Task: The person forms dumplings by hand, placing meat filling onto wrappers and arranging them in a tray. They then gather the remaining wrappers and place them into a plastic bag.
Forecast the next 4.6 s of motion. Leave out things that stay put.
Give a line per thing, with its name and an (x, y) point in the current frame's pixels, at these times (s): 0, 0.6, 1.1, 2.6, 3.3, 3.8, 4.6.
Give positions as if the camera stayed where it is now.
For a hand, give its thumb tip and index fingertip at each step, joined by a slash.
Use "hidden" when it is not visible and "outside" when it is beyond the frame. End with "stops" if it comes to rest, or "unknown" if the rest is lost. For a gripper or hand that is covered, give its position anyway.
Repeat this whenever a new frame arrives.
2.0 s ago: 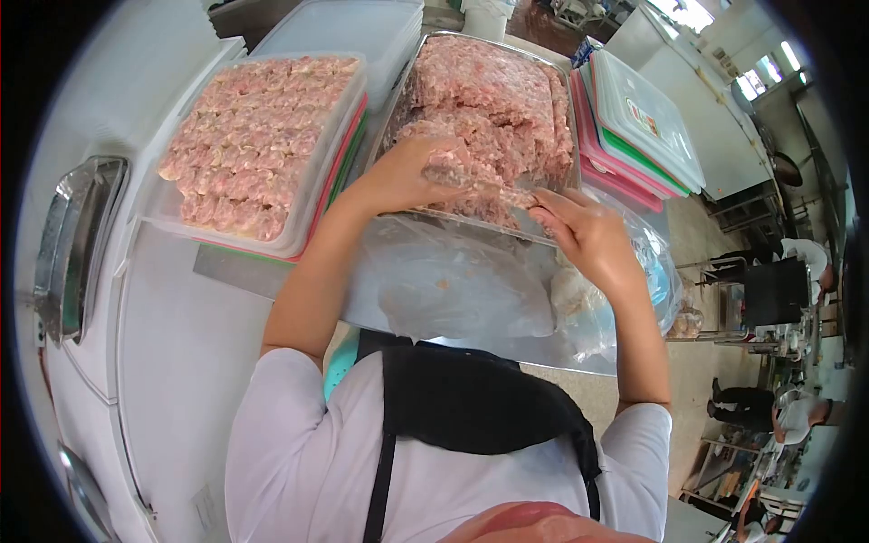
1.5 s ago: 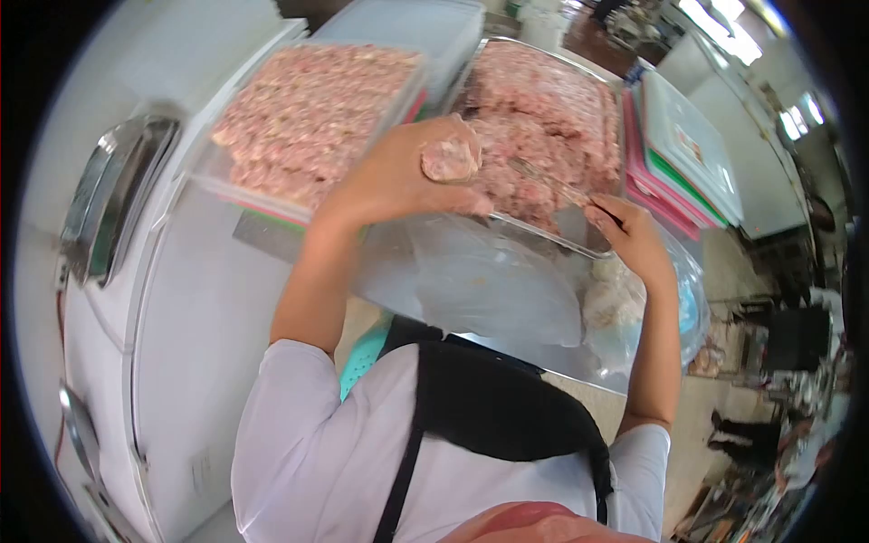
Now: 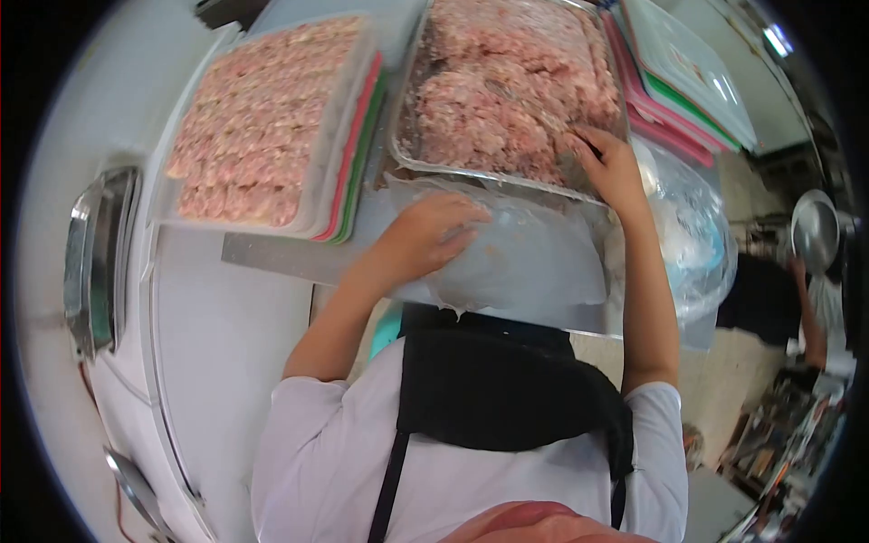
metal filling knife: (551, 122) (546, 155) stops
translucent plastic sheet: (505, 254) (504, 251) (510, 239) (685, 235) hidden hidden hidden
clear plastic bag with contents: (679, 242) (679, 242) (679, 242) (678, 246) (694, 213) (685, 221) (693, 282)
stack of round dumpling wrappers: (644, 166) (644, 166) (644, 166) (644, 166) (642, 165) (633, 174) (650, 224)
left hand: (469, 239)/(484, 219) (479, 264)/(494, 202) (491, 244)/(495, 218) (631, 264)/(658, 235) (627, 255)/(648, 238) (625, 258)/(633, 241) (631, 289)/(638, 269)
right hand: (571, 140)/(572, 131) (553, 259)/(559, 230) (509, 260)/(517, 219) (668, 223)/(664, 219) (644, 182)/(650, 139) (630, 190)/(642, 145) (644, 239)/(664, 198)

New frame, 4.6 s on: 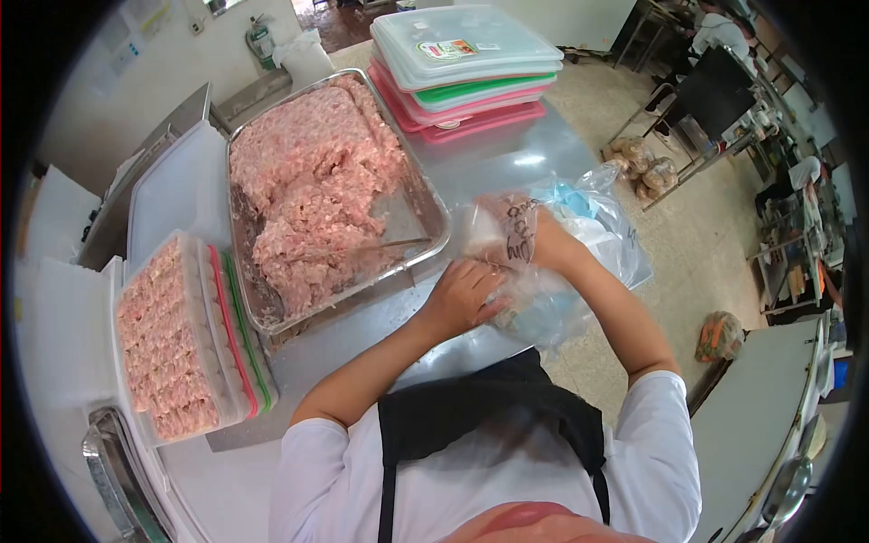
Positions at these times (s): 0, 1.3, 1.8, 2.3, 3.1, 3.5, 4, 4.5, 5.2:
clear plastic bag with contents: (554, 258) (554, 249) (552, 229) (549, 231) (522, 234) (545, 253) (557, 270) stops
stack of round dumpling wrappers: (489, 233) (487, 288) (353, 353) (311, 363) (314, 338) stops
left hand: (506, 303)/(502, 281) (488, 309)/(475, 252) (368, 368)/(320, 336) (321, 372)/(281, 349) (452, 352)/(450, 315) (516, 327)/(508, 314) (514, 360)/(497, 311) (496, 336)/(469, 303) (495, 281)/(498, 257)
right hand: (489, 253)/(484, 201) (549, 264)/(571, 202) (545, 218)/(547, 190) (516, 253)/(510, 202) (491, 281)/(491, 226) (588, 223)/(583, 213) (598, 206)/(598, 198) (622, 203)/(623, 201) (526, 329)/(520, 312)

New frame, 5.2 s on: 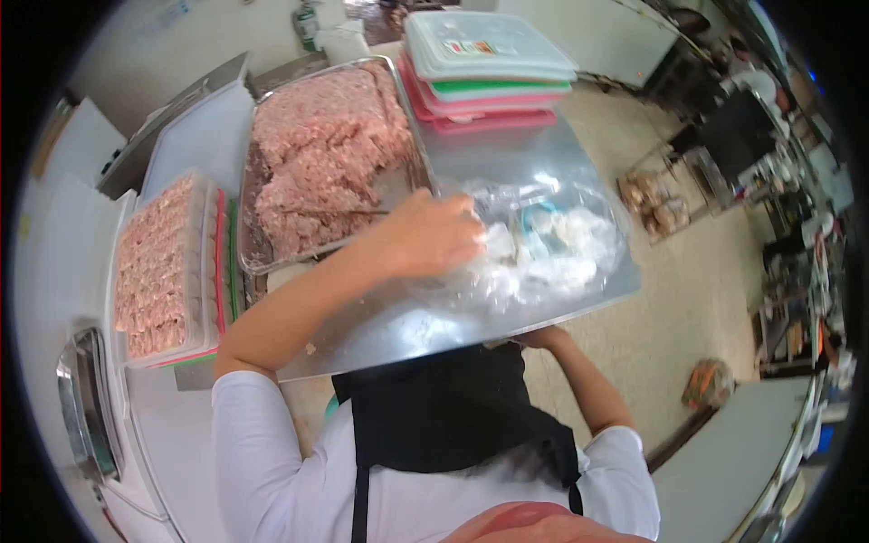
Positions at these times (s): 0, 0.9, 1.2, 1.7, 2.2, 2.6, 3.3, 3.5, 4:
clear plastic bag with contents: (535, 250) (516, 218) (513, 215) (514, 212) (514, 211) (517, 211) (516, 215) (513, 219) (510, 230)
left hand: (469, 253)/(477, 232) (447, 249)/(461, 216) (450, 246)/(461, 211) (449, 247)/(462, 209) (450, 247)/(461, 210) (450, 243)/(462, 209) (450, 249)/(461, 208) (447, 255)/(462, 207) (434, 235)/(452, 208)
right hand: (506, 328)/(503, 310) (507, 301)/(511, 292) (503, 295)/(508, 286) (503, 295)/(508, 287) (505, 296)/(509, 289) (508, 297)/(512, 290) (518, 307)/(521, 300) (522, 308)/(524, 302) (501, 307)/(502, 297)

